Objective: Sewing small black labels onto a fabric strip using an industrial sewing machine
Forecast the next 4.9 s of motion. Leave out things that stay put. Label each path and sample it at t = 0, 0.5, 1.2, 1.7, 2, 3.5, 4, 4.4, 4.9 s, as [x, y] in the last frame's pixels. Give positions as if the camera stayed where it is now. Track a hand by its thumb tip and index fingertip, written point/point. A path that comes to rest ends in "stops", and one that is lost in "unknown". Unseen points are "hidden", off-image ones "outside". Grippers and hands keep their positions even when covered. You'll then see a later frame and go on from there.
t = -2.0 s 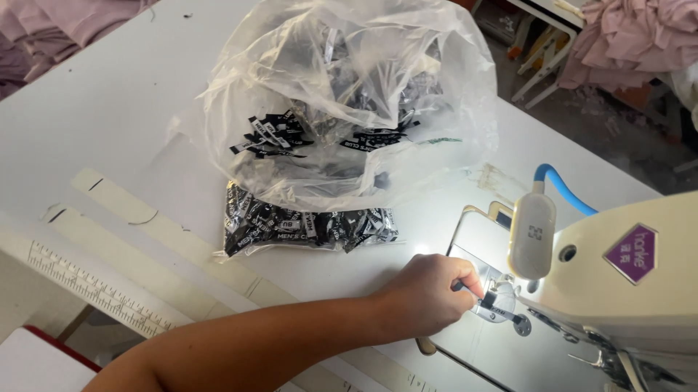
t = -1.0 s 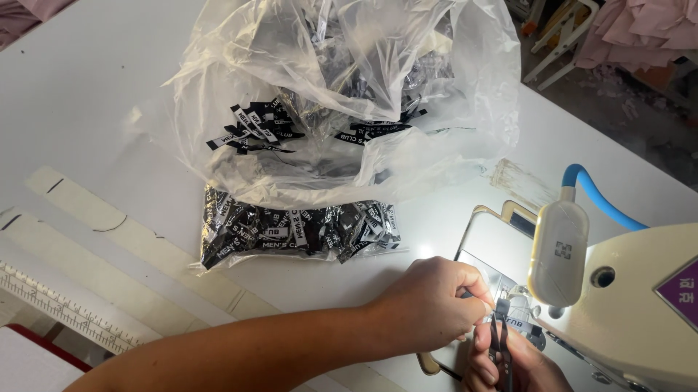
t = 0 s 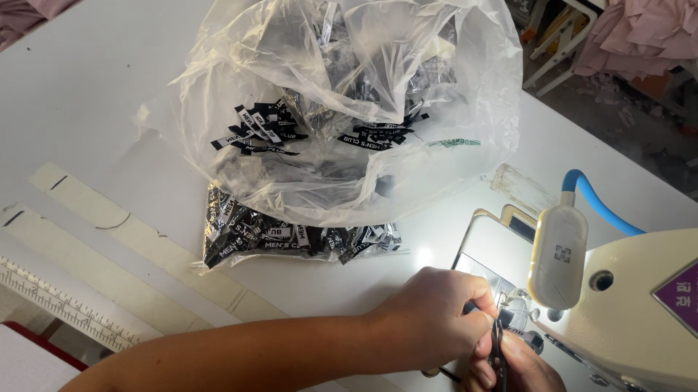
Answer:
black MEN'S CLUB label with size tag: [505, 319] [501, 329] [509, 327] [506, 335] [511, 331] [492, 351] [505, 324] [490, 348] [489, 346]
black thread snips: [497, 353] [499, 357] [497, 367] [504, 363] [498, 371] [525, 373] [531, 373] stops
left hand: [472, 323]/[483, 342] [474, 327]/[488, 347] [479, 334]/[486, 343] [479, 332]/[494, 354] [479, 333]/[488, 352] [500, 342]/[490, 354] [486, 325]/[498, 321] [483, 342]/[498, 340] [485, 343]/[493, 337]
right hand: [493, 334]/[482, 357] [496, 337]/[483, 364] [498, 344]/[480, 357] [492, 350]/[485, 359] [503, 343]/[485, 358] [495, 351]/[492, 353] [497, 349]/[496, 335] [499, 348]/[490, 357] [491, 350]/[487, 357]

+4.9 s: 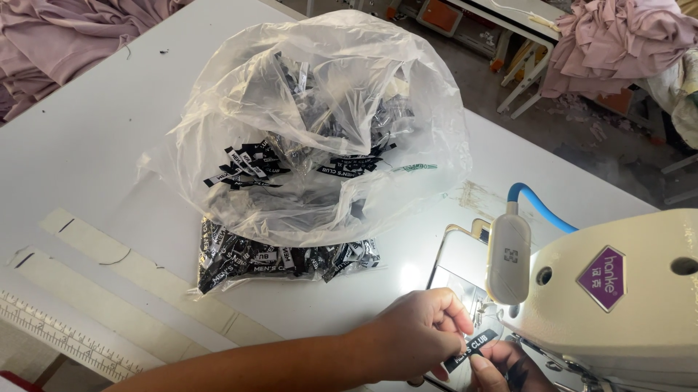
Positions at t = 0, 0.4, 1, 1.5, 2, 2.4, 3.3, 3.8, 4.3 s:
black MEN'S CLUB label with size tag: [470, 350] [467, 333] [470, 344] [470, 344] [466, 331] [468, 330] [472, 344] [481, 343] [480, 344]
left hand: [457, 341]/[465, 336] [456, 327]/[460, 313] [457, 332]/[461, 322] [455, 331]/[461, 322] [454, 328]/[460, 312] [451, 329]/[453, 304] [456, 334]/[467, 322] [470, 334]/[461, 345] [462, 333]/[461, 348]
right hand: [478, 357]/[476, 365] [470, 355]/[462, 359] [476, 353]/[467, 363] [475, 351]/[468, 361] [476, 353]/[472, 362] [474, 350]/[468, 345] [482, 349]/[478, 344] [489, 356]/[478, 360] [482, 354]/[477, 360]

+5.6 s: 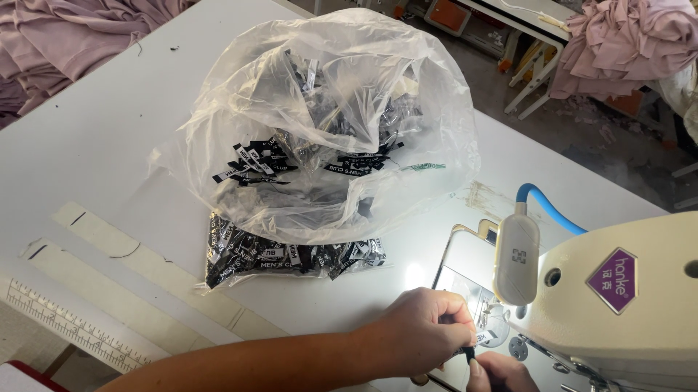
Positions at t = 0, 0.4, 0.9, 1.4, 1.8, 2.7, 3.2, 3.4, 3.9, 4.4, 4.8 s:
black MEN'S CLUB label with size tag: [474, 344] [469, 350] [483, 371] [471, 341] [478, 344] [475, 343] [468, 327] [469, 331] [480, 330] [477, 337] [474, 325]
black thread snips: hidden hidden outside [524, 370] [528, 383] [522, 375] [522, 386] [514, 389] [516, 386] [534, 382] [496, 362]
left hand: [461, 334]/[465, 347] [488, 330]/[465, 351] [462, 352]/[483, 352] [459, 337]/[476, 322] [477, 351]/[474, 320] [464, 337]/[471, 312] [463, 327]/[461, 298] [458, 323]/[459, 297] [466, 338]/[471, 311] [472, 340]/[468, 311] [469, 328]/[461, 301]
right hand: [475, 362]/[470, 363] outside [504, 381]/[503, 367] [484, 341]/[473, 351] [490, 349]/[479, 356] [481, 352]/[475, 348] [482, 354]/[477, 356] [481, 350]/[474, 346] [486, 350]/[474, 359] [496, 355]/[488, 362] [481, 363]/[476, 351]

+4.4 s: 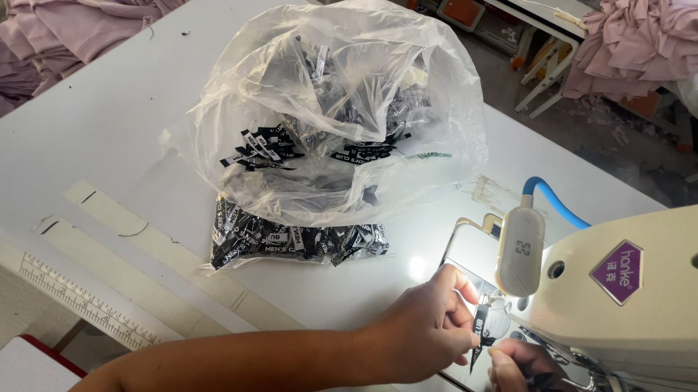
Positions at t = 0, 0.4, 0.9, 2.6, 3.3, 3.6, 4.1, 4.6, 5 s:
black MEN'S CLUB label with size tag: [479, 335] [476, 323] [480, 323] [462, 305] [457, 332] [453, 334] [468, 321] stops
black thread snips: [534, 382] [496, 361] [492, 358] hidden hidden hidden hidden hidden hidden
left hand: [473, 337]/[471, 308] [471, 325]/[463, 299] [474, 333]/[470, 306] [441, 316]/[458, 297] [447, 317]/[434, 322] [457, 319]/[443, 312] [460, 325]/[446, 331] [459, 324]/[465, 321] [467, 322]/[456, 324]
right hand: [497, 354]/[488, 360] [481, 361]/[477, 349] [482, 360]/[477, 361] unknown

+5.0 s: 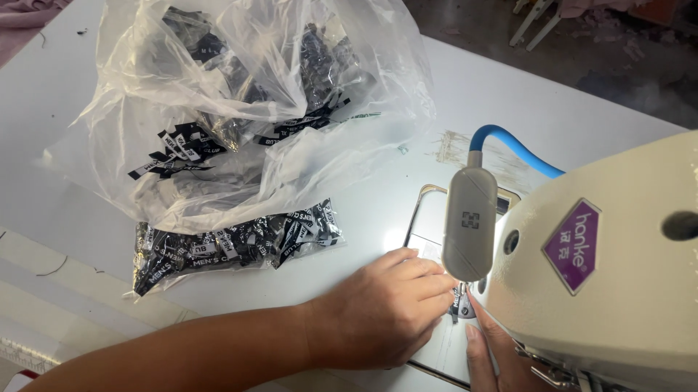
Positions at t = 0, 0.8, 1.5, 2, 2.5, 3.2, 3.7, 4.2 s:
black MEN'S CLUB label with size tag: [456, 304] [455, 285] [461, 283] [458, 292] [459, 300] stops
left hand: [441, 310]/[431, 312] [430, 319]/[430, 322] [426, 317]/[420, 320] [431, 309]/[431, 308] [432, 304]/[427, 309] [431, 300]/[426, 306] [430, 297]/[427, 305] [421, 299]/[438, 296]
right hand: [483, 331]/[474, 293] [471, 302]/[458, 297] [485, 298]/[488, 289] [498, 330]/[511, 295] [485, 330]/[479, 307] [479, 327]/[476, 302] [478, 326]/[477, 301] [473, 326]/[475, 299]

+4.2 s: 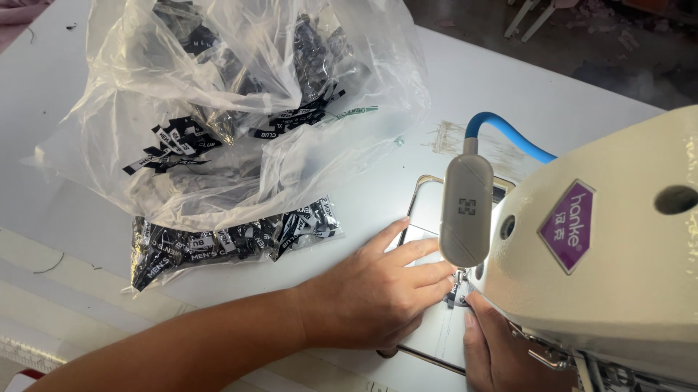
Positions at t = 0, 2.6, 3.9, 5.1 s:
black MEN'S CLUB label with size tag: [454, 290] hidden [451, 313] [463, 310]
left hand: [420, 289]/[437, 286] [428, 273]/[427, 285] [422, 313]/[429, 321] [433, 305]/[434, 321]
right hand: [472, 316]/[474, 288] [472, 355]/[486, 345] [475, 307]/[465, 321] [475, 310]/[463, 314]

